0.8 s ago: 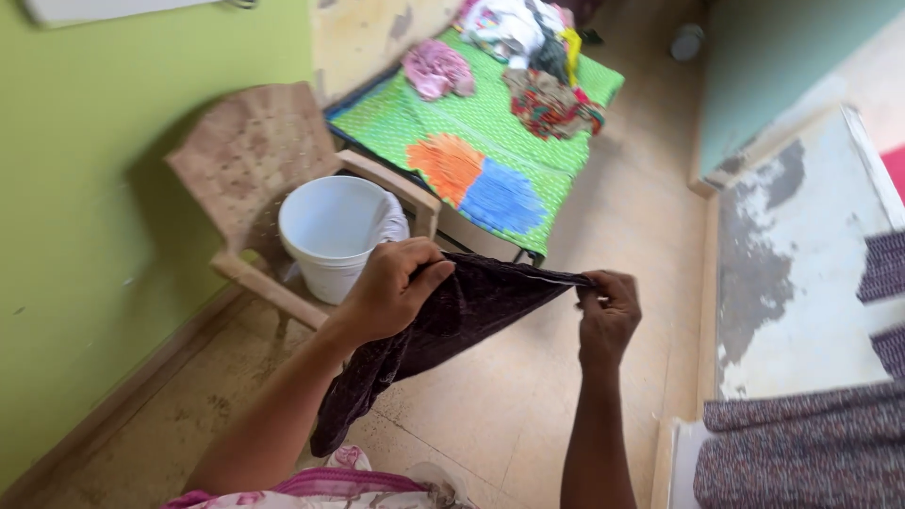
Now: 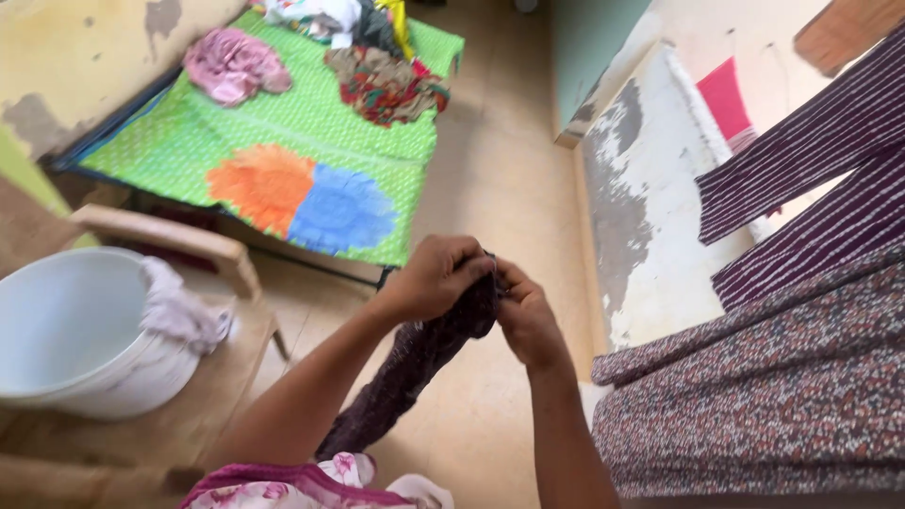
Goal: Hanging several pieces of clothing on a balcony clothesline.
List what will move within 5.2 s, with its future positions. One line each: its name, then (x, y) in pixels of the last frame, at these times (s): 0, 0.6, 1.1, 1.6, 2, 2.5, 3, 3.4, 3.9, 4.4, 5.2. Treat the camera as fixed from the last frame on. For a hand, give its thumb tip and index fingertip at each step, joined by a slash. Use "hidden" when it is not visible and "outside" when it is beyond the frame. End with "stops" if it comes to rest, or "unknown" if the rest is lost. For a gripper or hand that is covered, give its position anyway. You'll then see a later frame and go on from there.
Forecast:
dark purple patterned garment: (424, 351) (514, 209) (570, 155) (599, 112) (619, 78) (643, 69) (678, 64) (712, 66) (734, 78) (756, 89) (782, 125)
left hand: (487, 262)/(476, 269) (578, 150)/(569, 157) (628, 83)/(624, 91) (632, 43)/(624, 50) (645, 20)/(637, 26) (700, 38)/(699, 39) (737, 34)/(741, 29) (737, 57)/(737, 59) (759, 74)/(764, 76) (764, 96)/(762, 102) (796, 147)/(798, 150)
right hand: (488, 293)/(483, 260) (567, 180)/(564, 166) (621, 140)/(623, 136) (647, 99)/(649, 99) (677, 69)/(676, 69) (684, 62)/(691, 55) (731, 63)/(735, 54) (764, 53)/(769, 48) (799, 68)/(805, 61) (822, 67)/(824, 65) (853, 84)/(859, 78)

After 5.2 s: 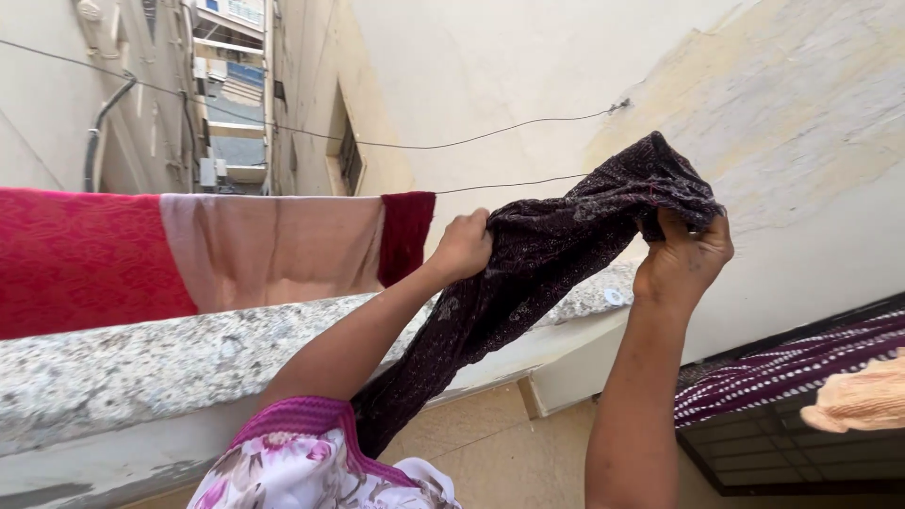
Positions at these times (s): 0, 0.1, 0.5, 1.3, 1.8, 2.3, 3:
dark purple patterned garment: (516, 276) (534, 263) (607, 171) (480, 243) (460, 282) (469, 277) (478, 292)
left hand: (487, 231)/(483, 226) (512, 202)/(509, 195) (609, 91)/(625, 79) (450, 170)/(449, 166) (437, 216)/(425, 214) (469, 228)/(462, 220) (491, 264)/(488, 250)
right hand: (663, 204)/(684, 199) (696, 193)/(718, 192) (788, 126)/(804, 140) (548, 167)/(550, 148) (517, 236)/(529, 234) (472, 293)/(487, 296) (502, 278)/(498, 272)

